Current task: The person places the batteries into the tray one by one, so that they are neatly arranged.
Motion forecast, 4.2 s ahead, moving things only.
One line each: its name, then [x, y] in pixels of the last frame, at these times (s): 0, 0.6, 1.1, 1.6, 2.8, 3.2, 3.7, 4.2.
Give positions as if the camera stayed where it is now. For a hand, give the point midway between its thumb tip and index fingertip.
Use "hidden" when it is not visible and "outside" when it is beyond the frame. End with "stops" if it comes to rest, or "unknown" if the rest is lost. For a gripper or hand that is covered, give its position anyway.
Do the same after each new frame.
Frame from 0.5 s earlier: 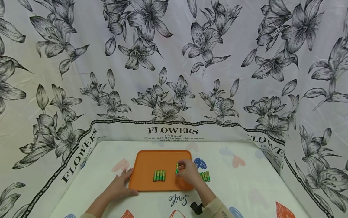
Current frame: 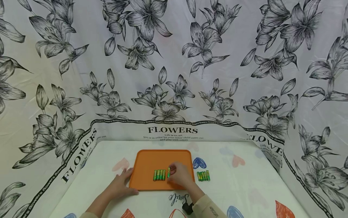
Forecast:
green AA battery: [208, 176] [208, 176] [208, 176] [208, 176] [208, 176] [208, 176] [208, 175] [203, 169]
right hand: [164, 175] [161, 177] [164, 175] [175, 170] [203, 175] [205, 178] [205, 179] [200, 171]

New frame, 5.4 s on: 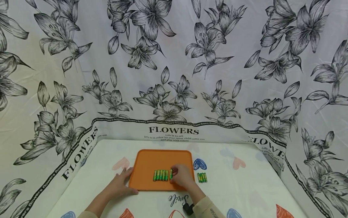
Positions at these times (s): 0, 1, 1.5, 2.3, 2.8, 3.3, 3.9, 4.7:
small green battery: [206, 177] [206, 177] [206, 177] [206, 177] [206, 176] [190, 172] [173, 176] [172, 177]
right hand: [166, 176] [171, 172] [188, 170] [201, 180] [202, 179] [186, 174] [167, 178] [175, 175]

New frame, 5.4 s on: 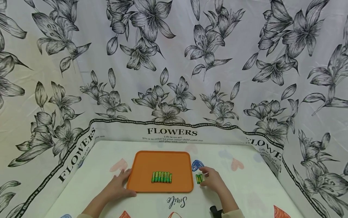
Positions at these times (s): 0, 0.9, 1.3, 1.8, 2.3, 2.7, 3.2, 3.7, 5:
small green battery: [202, 179] [202, 173] [184, 174] [174, 178] stops
small green battery: [200, 179] [200, 179] [200, 179] [200, 179] [200, 179] [200, 179] [200, 178] [198, 173] [176, 177]
right hand: [196, 178] [197, 175] [179, 176] [168, 180] [181, 176] [195, 177] [196, 182] [194, 175] [170, 180]

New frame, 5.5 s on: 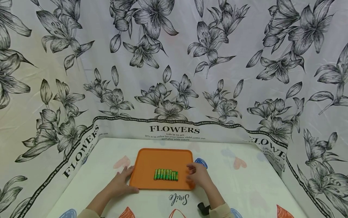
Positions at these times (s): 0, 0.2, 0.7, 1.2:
small green battery: [200, 177] [199, 177] [199, 177] [192, 169]
right hand: [183, 173] [190, 173] [195, 179] [187, 172]

